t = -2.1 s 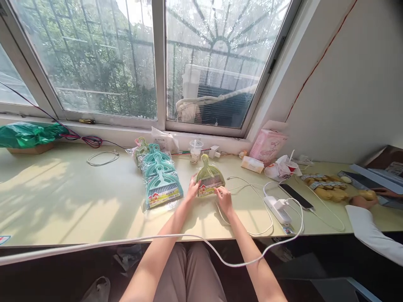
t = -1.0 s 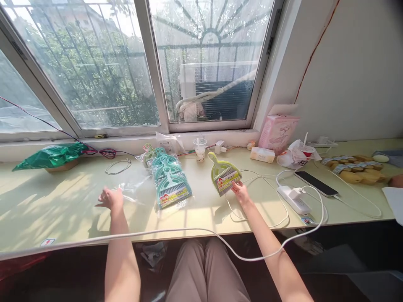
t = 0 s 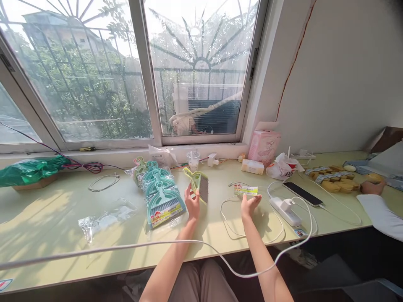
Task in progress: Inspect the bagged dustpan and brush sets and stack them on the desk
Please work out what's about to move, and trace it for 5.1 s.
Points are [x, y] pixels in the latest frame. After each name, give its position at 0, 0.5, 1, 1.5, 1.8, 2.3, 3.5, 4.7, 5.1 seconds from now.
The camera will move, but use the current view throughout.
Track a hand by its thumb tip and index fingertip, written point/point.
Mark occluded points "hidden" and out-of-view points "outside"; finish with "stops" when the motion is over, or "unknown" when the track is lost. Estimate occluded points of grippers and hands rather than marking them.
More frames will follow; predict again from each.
green dustpan: [198, 185] [211, 192] [210, 191] [212, 204] [213, 204] [210, 200] [209, 197] [204, 192] [203, 192]
green hand brush: [201, 186] [213, 189] [225, 193] [244, 223] [245, 224] [230, 214] [211, 199] [205, 194] [204, 195]
yellow label card: [246, 190] [243, 194] [243, 194] [243, 194] [243, 194] [243, 194] [243, 194] [210, 195] [211, 195]
left hand: [198, 190]/[193, 183] [212, 200]/[212, 191] [197, 190]/[198, 185] [200, 194]/[199, 192] [204, 202]/[201, 190] [202, 194]/[203, 191] [206, 193]/[207, 190] [204, 195]/[199, 187] [203, 196]/[199, 188]
right hand: [245, 192]/[251, 191] [213, 193]/[213, 188] [224, 187]/[224, 188] [239, 204]/[244, 210] [245, 209]/[245, 207] [229, 198]/[230, 197] [208, 186]/[210, 187] [215, 196]/[214, 183] [215, 203]/[214, 192]

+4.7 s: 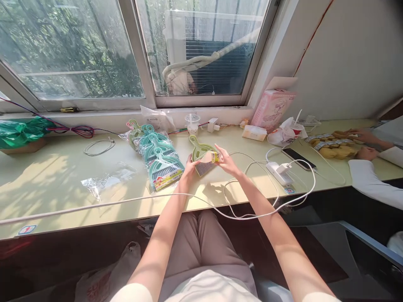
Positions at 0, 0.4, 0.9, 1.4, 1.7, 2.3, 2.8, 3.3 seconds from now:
yellow label card: [208, 159] [210, 159] [210, 161] [224, 166] [218, 167] [207, 165] [206, 166] [205, 158]
right hand: [214, 159]/[213, 147] [213, 166]/[212, 157] [210, 173]/[205, 165] [222, 159]/[215, 157] [208, 164]/[208, 164] [203, 163]/[201, 161] [203, 161]/[205, 162] [218, 159]/[218, 158]

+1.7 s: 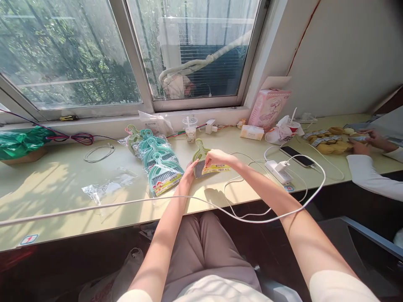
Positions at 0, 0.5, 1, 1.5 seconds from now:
green hand brush: [201, 164] [203, 160] [201, 161] [201, 154]
yellow label card: [217, 169] [206, 168] [206, 168] [206, 161]
left hand: [200, 160]/[202, 158] [198, 158]/[201, 158] [201, 165]/[197, 157] [198, 162]/[192, 156]
right hand: [208, 167]/[207, 167] [203, 165]/[201, 164] [202, 163]/[205, 164] [217, 160]/[218, 160]

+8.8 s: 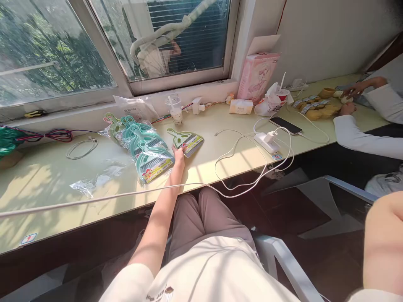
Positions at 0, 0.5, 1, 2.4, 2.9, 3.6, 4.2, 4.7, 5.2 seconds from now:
green dustpan: hidden hidden [189, 137] [190, 135] [197, 134] [195, 138] stops
clear plastic bag: [98, 180] [98, 180] [98, 180] [98, 180] [103, 185] [103, 181] [100, 179] [126, 140] [149, 130]

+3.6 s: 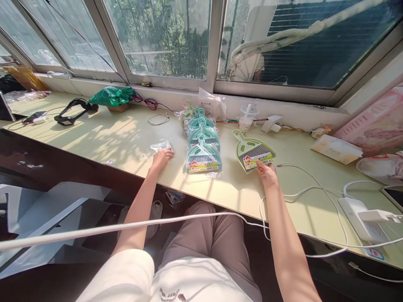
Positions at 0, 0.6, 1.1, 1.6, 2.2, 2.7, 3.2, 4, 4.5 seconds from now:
green dustpan: [253, 153] [251, 153] [251, 153] [254, 152] [253, 151] [256, 151] [258, 150] [245, 156] [250, 152]
clear plastic bag: [160, 148] [160, 145] [197, 127] [215, 125] [215, 148] [211, 140] [213, 131] [226, 130] [233, 127]
left hand: [171, 156]/[174, 154] [175, 150]/[178, 146] [193, 137]/[198, 135] [203, 121]/[204, 118] [227, 156]/[231, 147] [213, 142]/[214, 127] [215, 140]/[216, 141] [219, 137]/[223, 137] [233, 141]/[239, 138]

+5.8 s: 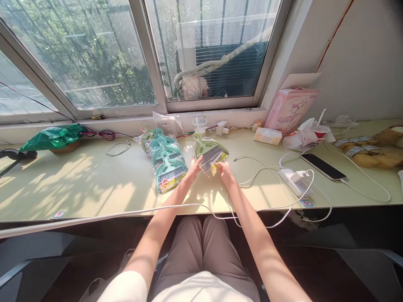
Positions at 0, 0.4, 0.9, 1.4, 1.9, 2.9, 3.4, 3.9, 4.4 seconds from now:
green dustpan: [209, 152] [209, 154] [214, 150] [214, 151] [213, 151] [214, 152] [218, 152] [212, 153] [213, 154]
green hand brush: [210, 154] [210, 154] [216, 150] [216, 151] [215, 151] [215, 152] [220, 152] [212, 153] [213, 154]
yellow label card: [219, 162] [216, 165] [224, 157] [224, 157] [223, 158] [223, 158] [227, 158] [216, 161] [218, 161]
clear plastic bag: [207, 149] [206, 151] [212, 149] [213, 151] [212, 151] [213, 152] [218, 152] [212, 153] [213, 154]
left hand: [204, 156]/[202, 154] [215, 164]/[197, 151] [214, 166]/[223, 162] [212, 162]/[214, 163] [213, 162]/[214, 161] [214, 165]/[216, 159] [216, 170]/[223, 165] unknown

